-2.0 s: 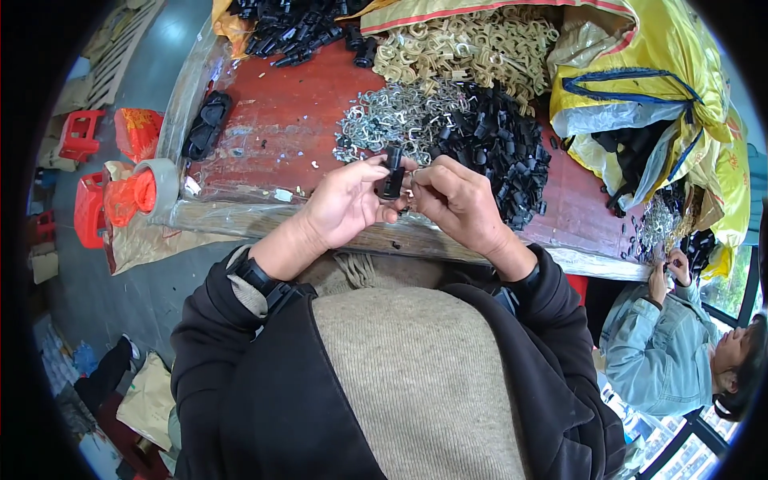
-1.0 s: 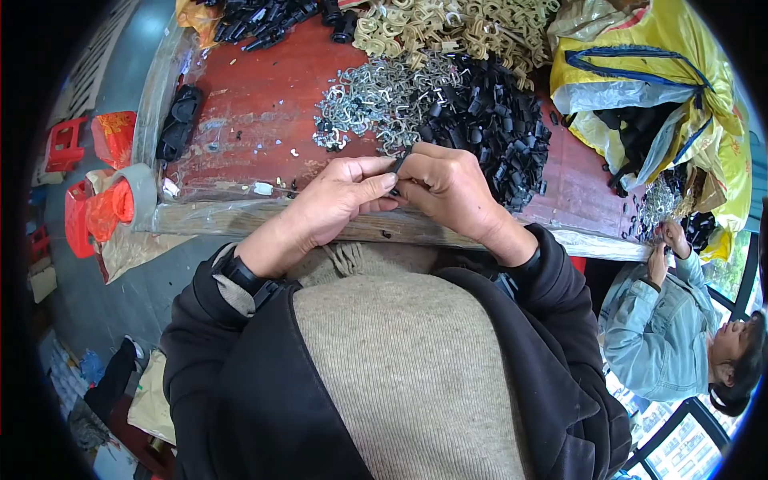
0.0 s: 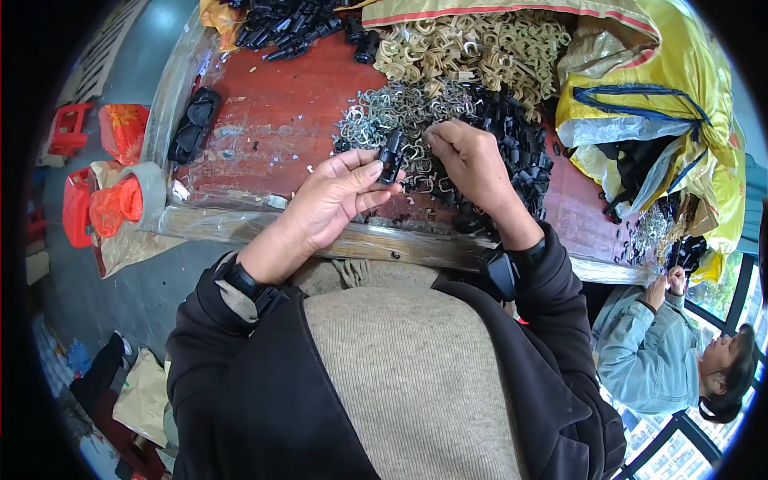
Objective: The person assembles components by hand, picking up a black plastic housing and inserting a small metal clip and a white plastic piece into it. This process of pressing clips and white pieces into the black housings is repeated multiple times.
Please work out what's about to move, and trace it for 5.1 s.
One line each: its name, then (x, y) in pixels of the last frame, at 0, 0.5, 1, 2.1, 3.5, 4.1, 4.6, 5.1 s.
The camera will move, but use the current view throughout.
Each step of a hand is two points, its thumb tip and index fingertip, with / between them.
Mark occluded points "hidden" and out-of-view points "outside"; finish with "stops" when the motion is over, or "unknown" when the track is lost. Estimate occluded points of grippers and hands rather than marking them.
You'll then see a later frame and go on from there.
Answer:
black plastic housing: (390, 157) (400, 165) (401, 158) (400, 160) (396, 157) (407, 178) (403, 167) (403, 171)
left hand: (375, 164)/(388, 159) (381, 169)/(398, 161) (384, 162)/(400, 151) (387, 170)/(397, 162) (384, 168)/(395, 156) (390, 189)/(405, 179) (388, 177)/(400, 173) (390, 186)/(402, 176)
right hand: (431, 141)/(430, 139) (420, 176)/(411, 185) (414, 165)/(407, 165) (396, 201)/(398, 166) (416, 171)/(422, 168) (424, 201)/(431, 195) (416, 189)/(418, 180) (429, 175)/(435, 161)

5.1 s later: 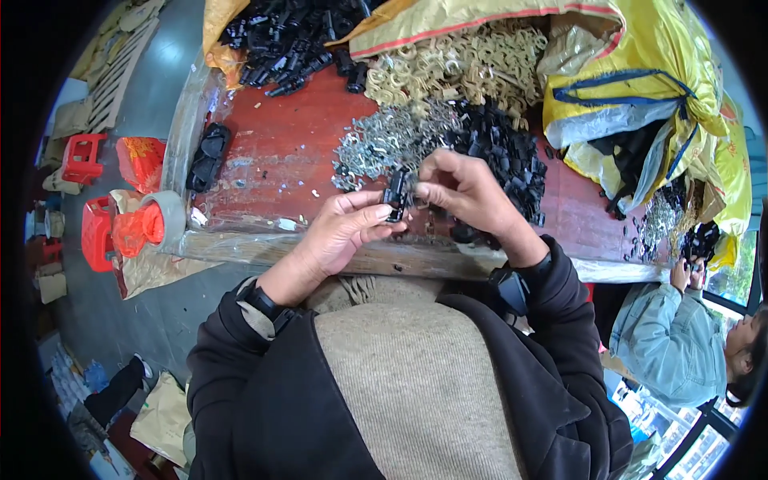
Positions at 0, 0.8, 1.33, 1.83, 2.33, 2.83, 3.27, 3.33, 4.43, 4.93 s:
black plastic housing: (397, 194) (406, 187) (406, 190) (405, 204) (388, 179) (398, 184) (407, 188) (406, 188) (415, 187) (413, 177)
cream plastic piece: hidden hidden hidden hidden (418, 188) (409, 186) (412, 188) (413, 186) (443, 175) (423, 168)
left hand: (385, 210)/(398, 199) (388, 193)/(399, 182) (392, 207)/(406, 192) (393, 218)/(402, 204) (373, 191)/(382, 184) (385, 193)/(397, 185) (389, 198)/(400, 188) (390, 197)/(400, 186) (405, 195)/(408, 187) (401, 185)/(410, 180)
right hand: (421, 196)/(427, 183) (422, 167)/(431, 184) (412, 194)/(414, 197) (410, 227)/(418, 215) (428, 182)/(427, 188) (419, 172)/(415, 174) (428, 172)/(415, 166) (429, 171)/(415, 163) (428, 184)/(421, 177) (449, 179)/(444, 164)

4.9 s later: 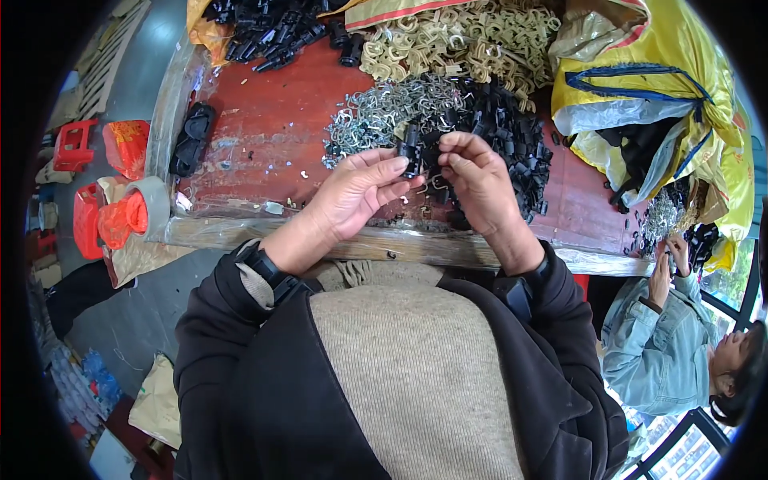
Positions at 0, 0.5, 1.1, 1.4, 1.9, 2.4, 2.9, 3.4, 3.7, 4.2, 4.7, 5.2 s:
black plastic housing: (410, 152) (370, 162) (359, 171) (358, 168) (337, 174) (348, 169) (378, 195) (389, 188) (385, 165) (397, 191) (399, 184) (394, 179)
cream plastic piece: (420, 145) (396, 137) stops
left hand: (396, 160)/(407, 155) (347, 167)/(366, 166) (339, 175)/(356, 165) (339, 171)/(355, 162) (319, 180)/(338, 170) (331, 174)/(346, 166) (352, 199)/(376, 184) unknown
right hand: (448, 156)/(444, 139) (429, 168)/(427, 166) (399, 168)/(404, 170) (394, 171)/(398, 169) (387, 179)/(392, 174) (388, 161)/(389, 156) (389, 194)/(382, 194) (402, 189)/(397, 188) (407, 173)/(409, 176) (405, 207)/(404, 202) (407, 199)/(406, 194) (451, 155)/(456, 150)

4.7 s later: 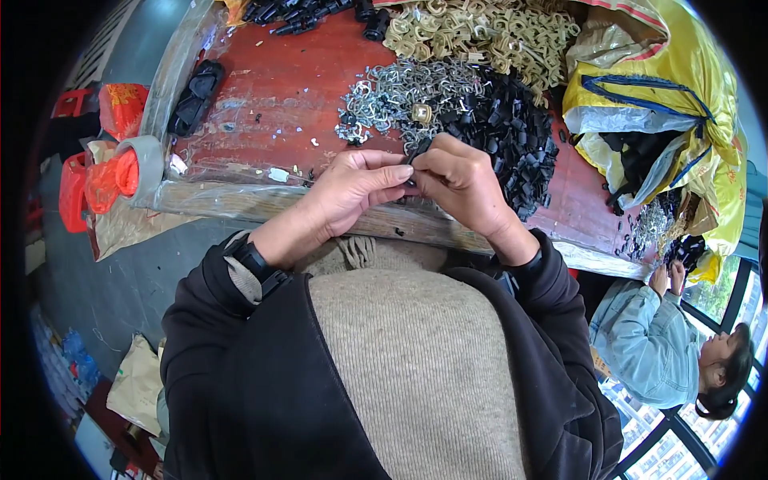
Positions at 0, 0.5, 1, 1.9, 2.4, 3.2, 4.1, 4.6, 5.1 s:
black plastic housing: (415, 160) (412, 154) (399, 152) (417, 156) (412, 146) (418, 156) (419, 157) (409, 162) (394, 133)
cream plastic piece: (421, 114) (421, 114) (421, 114) (421, 114) (421, 114) (421, 114) (421, 114) (421, 114) (448, 107)
left hand: (404, 167)/(412, 163) (395, 161)/(405, 158) (380, 160)/(392, 156) (395, 160)/(404, 150) (389, 150)/(402, 143) (399, 163)/(412, 155) (403, 163)/(415, 162) (391, 165)/(405, 167) (379, 139)/(388, 137)
right hand: (422, 176)/(422, 171) (465, 140)/(470, 135) (447, 113)/(453, 109) (431, 182)/(431, 180) (418, 163)/(421, 162) (446, 168)/(449, 168) (430, 175)/(433, 169) (428, 171)/(436, 156) (442, 119)/(447, 115)

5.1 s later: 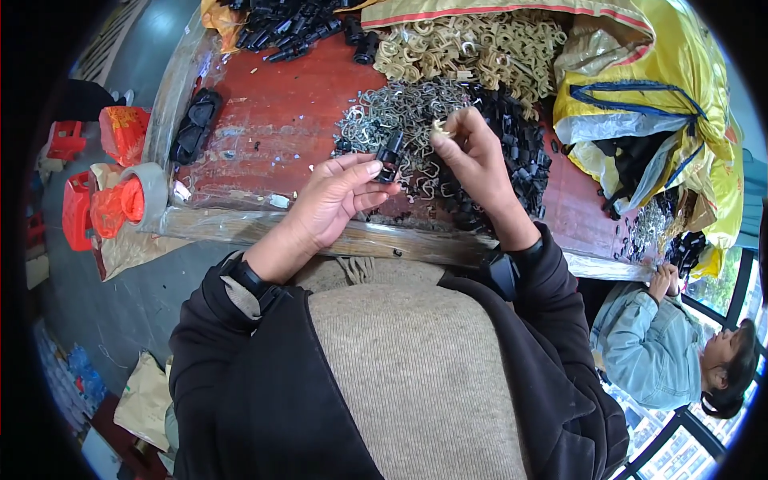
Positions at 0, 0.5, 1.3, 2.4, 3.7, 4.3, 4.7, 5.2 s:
black plastic housing: (389, 157) (418, 181) (412, 176) (417, 159) (444, 191) (445, 189) (433, 187) (449, 195)
cream plastic piece: (439, 130) (425, 194) (411, 183) (417, 168) (448, 194) (445, 194) (433, 192) (447, 202)
left hand: (374, 164)/(383, 161) (399, 191)/(412, 180) (395, 178)/(404, 180) (404, 165)/(411, 161) (427, 186)/(436, 190) (439, 185)/(436, 184) (431, 181)/(428, 178) (440, 193)/(448, 180)
right hand: (435, 141)/(439, 136) (440, 191)/(437, 187) (421, 177)/(426, 178) (483, 149)/(487, 150) (466, 207)/(477, 186) (598, 152)/(607, 141) (591, 157)/(602, 145) (558, 199)/(546, 185)

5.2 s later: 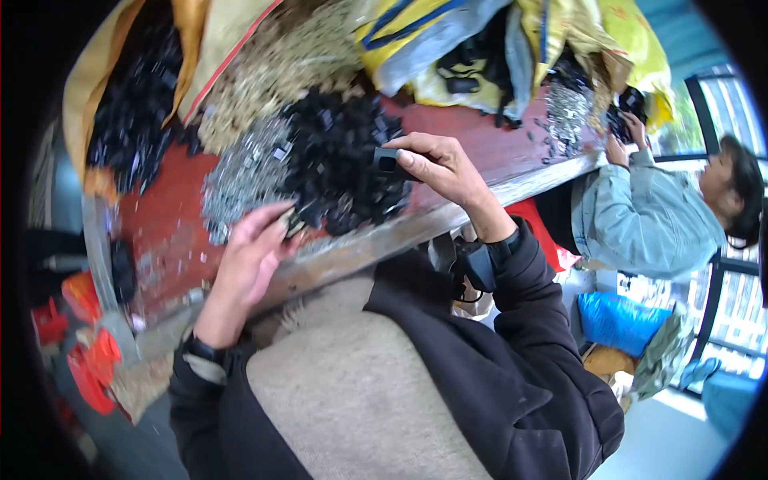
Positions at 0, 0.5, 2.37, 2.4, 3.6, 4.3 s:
black plastic housing: (298, 218) (292, 233) (297, 208) (299, 209) hidden hidden
black outer shell: (391, 161) (321, 228) (320, 220) (322, 221) (323, 216) (484, 264)
left hand: (283, 224)/(293, 205) (297, 236)/(304, 221) (310, 231)/(312, 187) (311, 232)/(313, 188) (314, 222)/(316, 193) (263, 226)/(266, 201)
right hand: (402, 153)/(392, 147) (318, 213)/(314, 208) (323, 237)/(288, 190) (325, 238)/(289, 191) (323, 215)/(305, 193) (479, 259)/(472, 250)

